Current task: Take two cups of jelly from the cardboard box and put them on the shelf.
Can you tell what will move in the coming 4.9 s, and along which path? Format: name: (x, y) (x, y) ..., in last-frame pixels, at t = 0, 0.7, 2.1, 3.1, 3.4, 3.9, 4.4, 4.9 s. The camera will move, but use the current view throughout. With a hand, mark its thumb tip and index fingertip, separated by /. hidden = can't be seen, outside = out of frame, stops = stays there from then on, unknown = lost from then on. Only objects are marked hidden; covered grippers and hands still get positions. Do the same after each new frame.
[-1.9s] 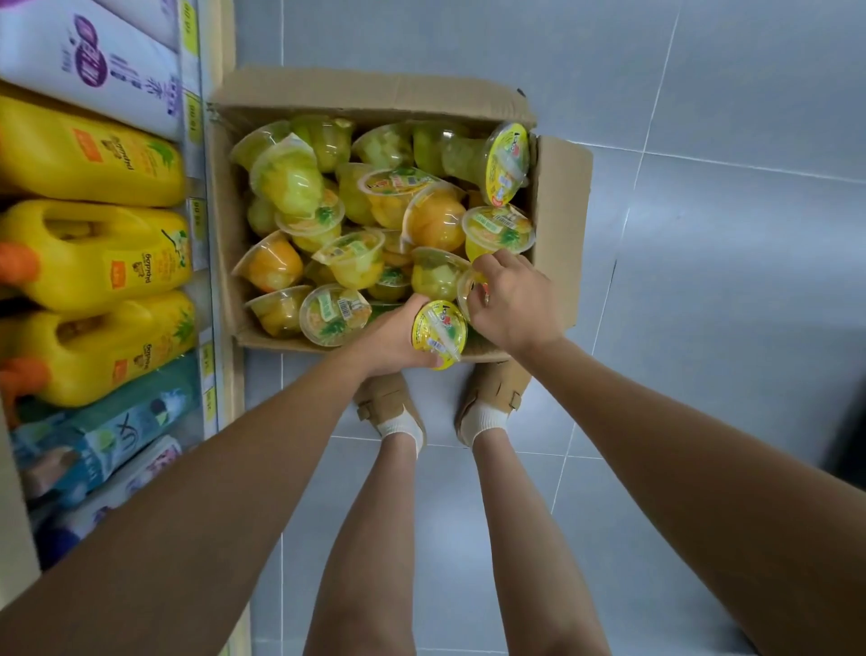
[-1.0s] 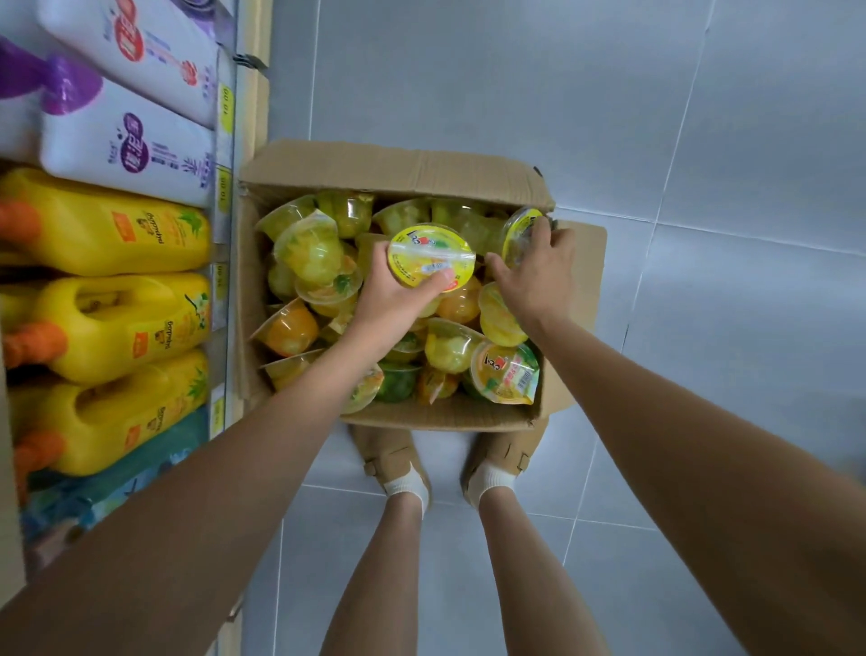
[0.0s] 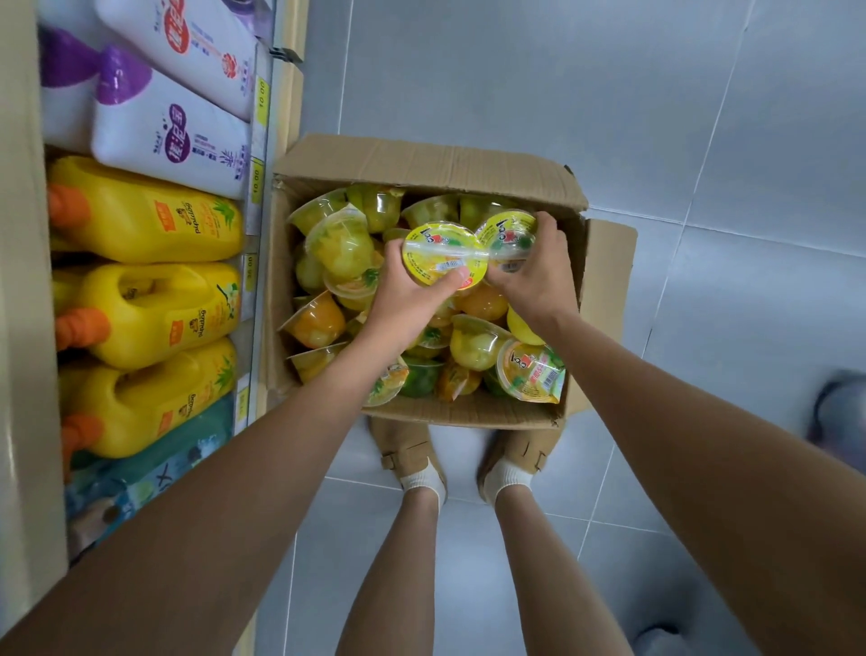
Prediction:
tall yellow-lidded jelly cup: (444, 257) (447, 316) hidden hidden hidden hidden hidden hidden
tall yellow-lidded jelly cup: (509, 241) (592, 316) hidden hidden hidden hidden hidden hidden
left hand: (462, 269)/(422, 242) (512, 300)/(409, 237) unknown
right hand: (481, 267)/(530, 214) (555, 335)/(593, 269) unknown

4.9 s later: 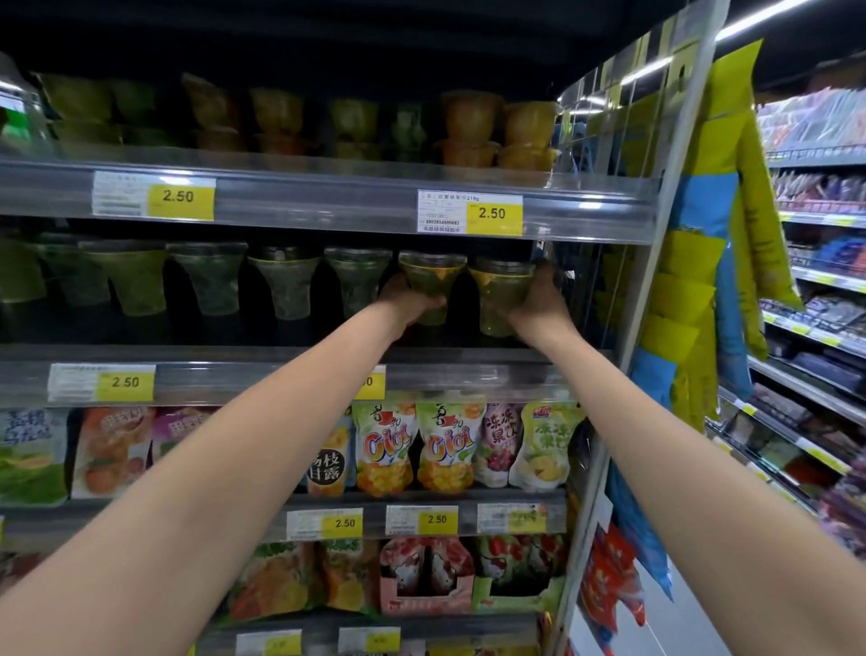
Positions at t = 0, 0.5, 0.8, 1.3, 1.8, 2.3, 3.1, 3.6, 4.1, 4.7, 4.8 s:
tall yellow-lidded jelly cup: (502, 295) (500, 292) (499, 292) (494, 280) (492, 281) (473, 289) hidden hidden hidden hidden hidden
left hand: (449, 299)/(420, 279) (445, 292)/(404, 284) (472, 312)/(452, 288) (480, 323)/(494, 312) (469, 305)/(467, 284) (398, 358)/(396, 354) outside unknown
right hand: (488, 304)/(530, 265) (489, 297)/(528, 263) (494, 292)/(518, 272) (494, 309)/(488, 293) (513, 294)/(497, 289) (428, 360)/(437, 347) outside unknown

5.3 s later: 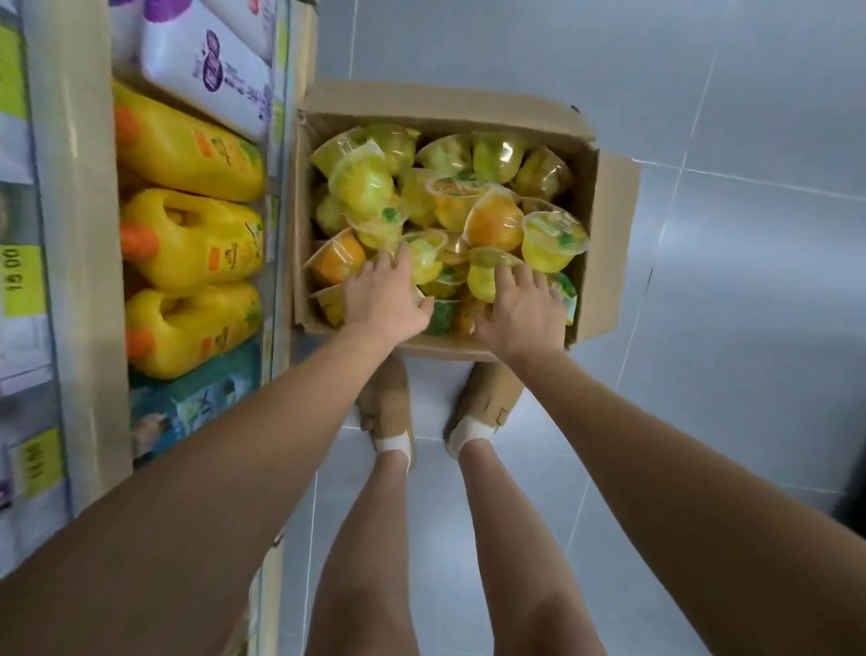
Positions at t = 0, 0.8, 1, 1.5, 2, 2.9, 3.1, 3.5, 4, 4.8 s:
short yellow-green jelly cup: (424, 256) (422, 264) (415, 274) (424, 313) hidden hidden hidden hidden hidden hidden
short yellow-green jelly cup: (489, 275) (483, 282) (478, 280) (520, 327) hidden hidden hidden hidden hidden hidden
left hand: (433, 292)/(402, 239) (443, 272)/(406, 252) (435, 285)/(402, 263) (457, 330)/(404, 276) unknown
right hand: (484, 303)/(502, 271) (486, 303)/(502, 258) (470, 306)/(493, 255) (496, 385)/(543, 283) unknown

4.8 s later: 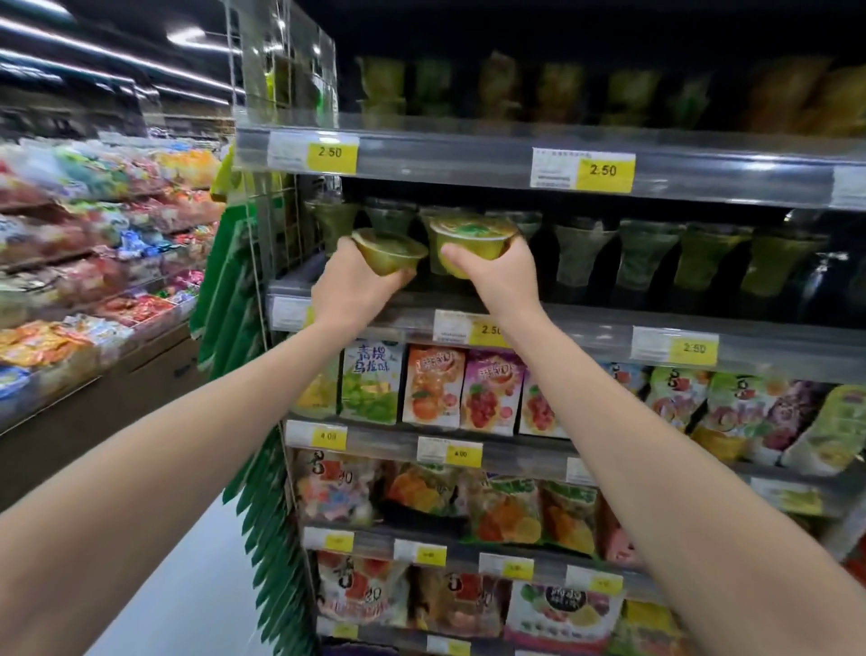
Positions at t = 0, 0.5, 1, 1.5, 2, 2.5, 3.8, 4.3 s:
short yellow-green jelly cup: (388, 253) (308, 256) (314, 258) (311, 259) (313, 260) (313, 260) hidden hidden
short yellow-green jelly cup: (471, 245) (372, 229) (322, 215) (315, 213) (313, 214) (313, 214) hidden hidden
left hand: (414, 264)/(363, 249) (333, 264)/(299, 249) (330, 266)/(300, 253) (331, 265)/(300, 253) (334, 293)/(300, 274) (378, 454)/(358, 392) unknown
right hand: (444, 247)/(476, 236) (346, 228)/(362, 221) (293, 213)/(312, 208) (293, 208)/(312, 206) (333, 245)/(358, 233) (400, 434)/(405, 389) unknown

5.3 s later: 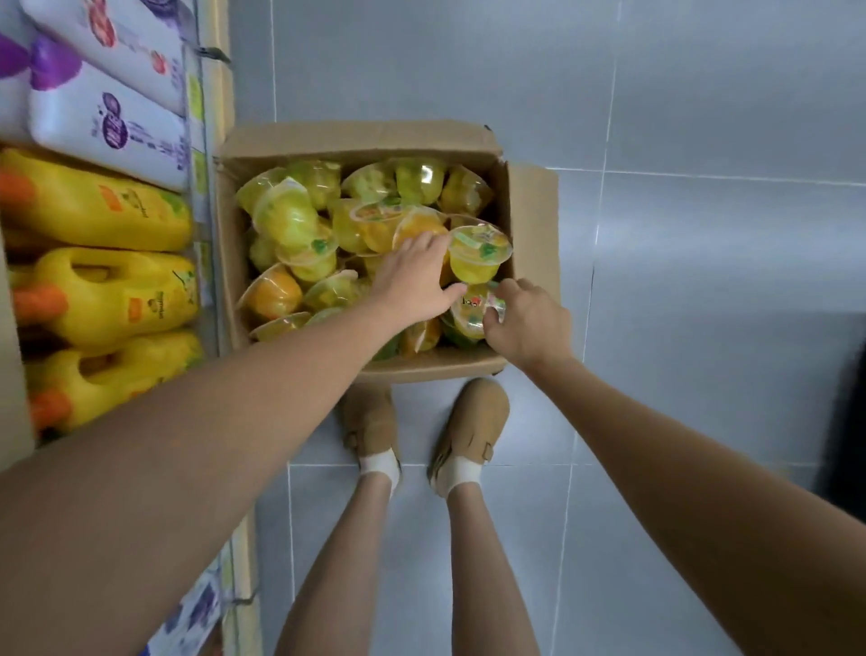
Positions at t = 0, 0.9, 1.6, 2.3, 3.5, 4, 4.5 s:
short yellow jelly cup: (478, 253) (449, 251) (579, 328) hidden hidden hidden hidden
short yellow-orange jelly cup: (475, 311) (485, 310) outside hidden hidden hidden hidden
left hand: (467, 280)/(450, 224) (468, 280)/(444, 219) outside/(814, 362) unknown
right hand: (489, 302)/(501, 294) (470, 333)/(500, 293) outside unknown

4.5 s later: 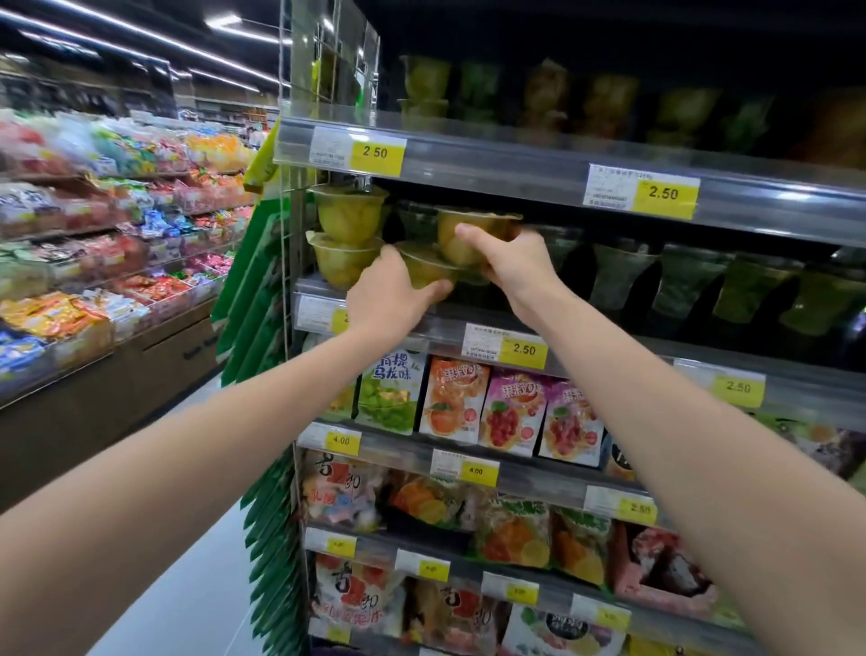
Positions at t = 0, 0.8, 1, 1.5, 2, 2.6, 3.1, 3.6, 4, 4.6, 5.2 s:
short yellow-orange jelly cup: (472, 237) (427, 224) (425, 225) (420, 228) hidden hidden hidden hidden hidden hidden hidden
left hand: (448, 279)/(401, 259) (421, 280)/(386, 273) (421, 282)/(384, 269) (411, 388)/(389, 351) outside unknown
right hand: (451, 227)/(466, 228) (413, 221)/(437, 215) (417, 231)/(442, 225) (445, 374)/(471, 347) outside unknown

